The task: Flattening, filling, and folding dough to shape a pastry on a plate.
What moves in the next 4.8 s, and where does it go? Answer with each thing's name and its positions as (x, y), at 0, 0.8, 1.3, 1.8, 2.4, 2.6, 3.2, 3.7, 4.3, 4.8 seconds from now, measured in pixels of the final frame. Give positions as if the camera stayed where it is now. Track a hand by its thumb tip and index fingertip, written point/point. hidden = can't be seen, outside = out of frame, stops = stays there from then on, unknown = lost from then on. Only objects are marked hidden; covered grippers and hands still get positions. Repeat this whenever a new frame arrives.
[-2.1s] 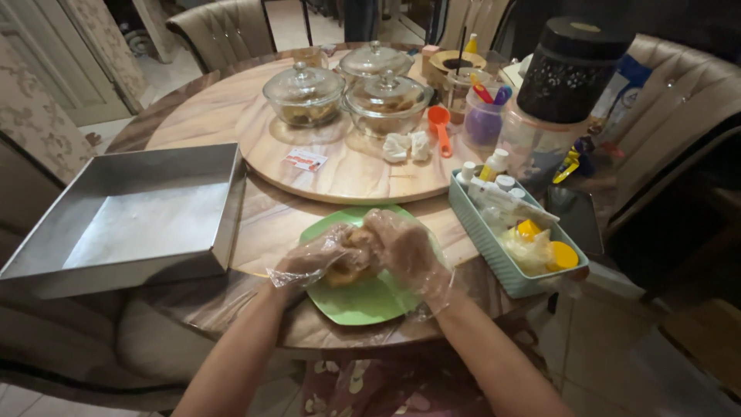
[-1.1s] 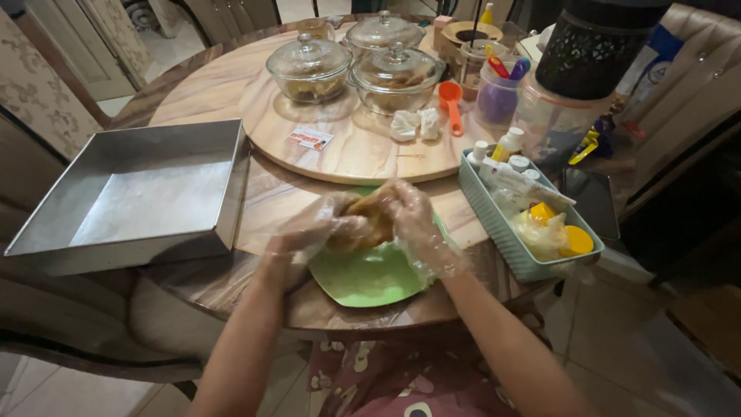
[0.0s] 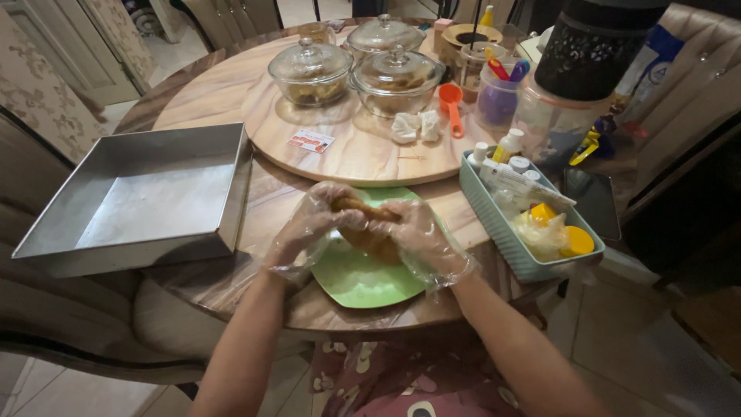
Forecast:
brown dough: (368, 229) (369, 218) (370, 227) (371, 216) (377, 225) (376, 223) (380, 219) (374, 224) (374, 231) (372, 224)
left hand: (369, 224)/(373, 208) (361, 209)/(362, 194) (372, 197)/(373, 192) (379, 225)/(379, 202) (387, 223)/(384, 211) (382, 204)/(381, 204) (367, 193)/(371, 199) (361, 188)/(368, 192) (358, 181)/(373, 177) (365, 206)/(370, 203)
right hand: (361, 235)/(363, 225) (377, 214)/(377, 212) (374, 214)/(372, 201) (377, 211)/(381, 202) (387, 203)/(386, 206) (387, 193)/(381, 205) (397, 185)/(387, 197) (380, 196)/(372, 202) (374, 211)/(371, 195) (385, 215)/(380, 211)

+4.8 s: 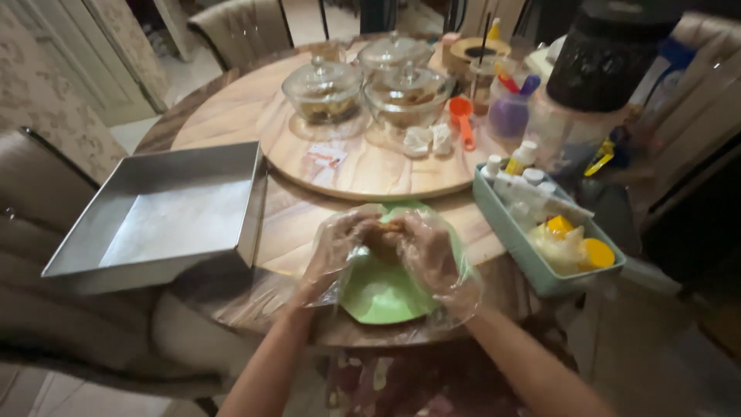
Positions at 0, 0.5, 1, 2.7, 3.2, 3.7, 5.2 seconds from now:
brown dough: (383, 240) (384, 273) (387, 268) (392, 263) (390, 270) (394, 269) (385, 260)
left hand: (375, 222)/(381, 218) (383, 246)/(383, 236) (401, 291)/(374, 253) (415, 275)/(398, 270) (397, 268)/(397, 269) (391, 295)/(387, 245) (369, 270)/(364, 255)
right hand: (396, 230)/(390, 227) (386, 254)/(375, 238) (395, 283)/(395, 240) (436, 270)/(420, 269) (428, 262)/(410, 244) (426, 261)/(401, 260) (391, 288)/(389, 244)

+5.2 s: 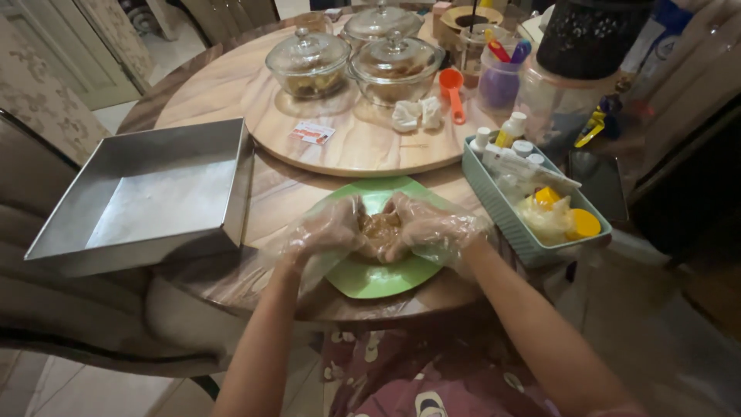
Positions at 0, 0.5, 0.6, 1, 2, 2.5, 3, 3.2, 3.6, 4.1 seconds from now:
brown dough: (380, 233) (369, 205) (374, 217) (377, 231) (371, 225) (375, 246) (376, 224) stops
left hand: (364, 242)/(358, 229) (357, 214)/(353, 214) (354, 245)/(348, 243) (360, 243)/(368, 214) (354, 242)/(358, 213) (368, 283)/(369, 257) (328, 198)/(323, 209) (363, 207)/(373, 212) (377, 233)/(362, 220) (384, 215)/(375, 218)
right hand: (385, 260)/(384, 217) (394, 228)/(398, 213) (406, 254)/(393, 229) (408, 257)/(381, 214) (380, 254)/(376, 211) (389, 258)/(379, 232) (398, 214)/(395, 199) (374, 236)/(387, 204) (378, 216)/(381, 210) (374, 212)/(379, 207)

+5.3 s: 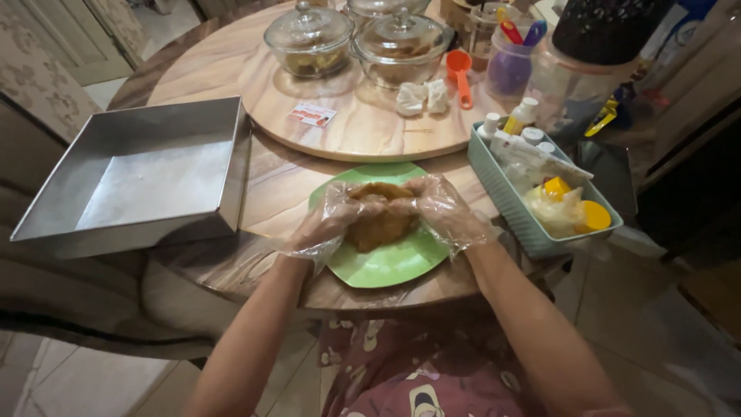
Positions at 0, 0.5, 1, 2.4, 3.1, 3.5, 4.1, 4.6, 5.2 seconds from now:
left hand: (379, 199)/(384, 204) (403, 210)/(399, 202) (392, 201)/(393, 204) (378, 206)/(378, 202) (384, 192)/(379, 201) (393, 204)/(389, 204) (400, 208)/(393, 207) (402, 210)/(390, 214) (400, 204)/(392, 221)
right hand: (383, 211)/(390, 206) (383, 206)/(389, 203) (377, 199)/(379, 184) (370, 211)/(382, 197) (362, 235)/(363, 182) (383, 193)/(384, 189) (371, 207)/(380, 194) (376, 184)/(377, 181) (372, 193)/(370, 184)

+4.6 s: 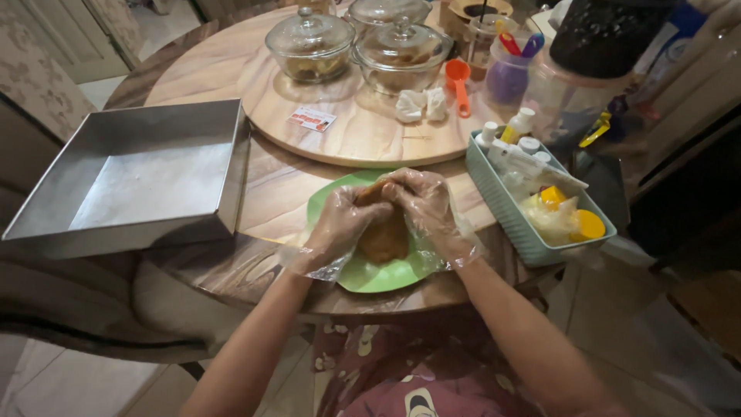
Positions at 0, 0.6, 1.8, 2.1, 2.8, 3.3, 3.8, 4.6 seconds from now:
brown dough: (381, 222) (384, 230) (374, 215) (375, 215) (375, 205) (375, 203) (379, 210) (380, 212)
left hand: (399, 214)/(388, 217) (398, 208)/(390, 224) (398, 205)/(384, 189) (397, 211)/(380, 190) (401, 218)/(383, 180) (388, 196)/(370, 180) (395, 204)/(379, 192) (383, 193)/(375, 180)
right hand: (374, 188)/(375, 185) (370, 197)/(368, 188) (372, 211)/(375, 203) (359, 226)/(369, 213) (371, 229)/(377, 221) (394, 193)/(394, 193) (383, 200)/(386, 194) (392, 186)/(385, 183)

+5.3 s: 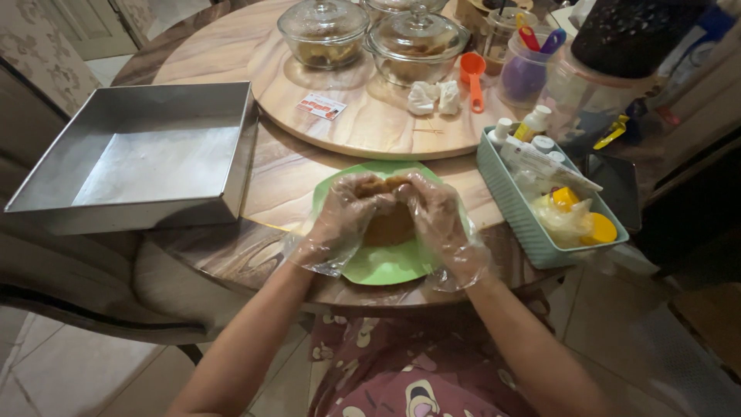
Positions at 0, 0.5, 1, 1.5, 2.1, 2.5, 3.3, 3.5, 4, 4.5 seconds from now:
brown dough: (388, 214) (387, 211) (384, 221) (390, 217) (391, 222) (393, 224) (387, 228) (389, 229) (386, 219) (386, 228)
left hand: (402, 201)/(401, 193) (398, 183)/(390, 153) (390, 172)/(390, 177) (410, 205)/(408, 198) (396, 205)/(400, 196) (398, 205)/(406, 189) (389, 201)/(384, 198) (391, 202)/(386, 200) (388, 211)/(384, 203) (384, 202)/(382, 198)
right hand: (398, 189)/(386, 178) (395, 190)/(399, 150) (382, 196)/(382, 161) (384, 191)/(387, 162) (394, 186)/(387, 179) (395, 188)/(392, 185) (387, 202)/(389, 191) (390, 200)/(392, 191) (388, 207)/(383, 198) (380, 198)/(383, 196)

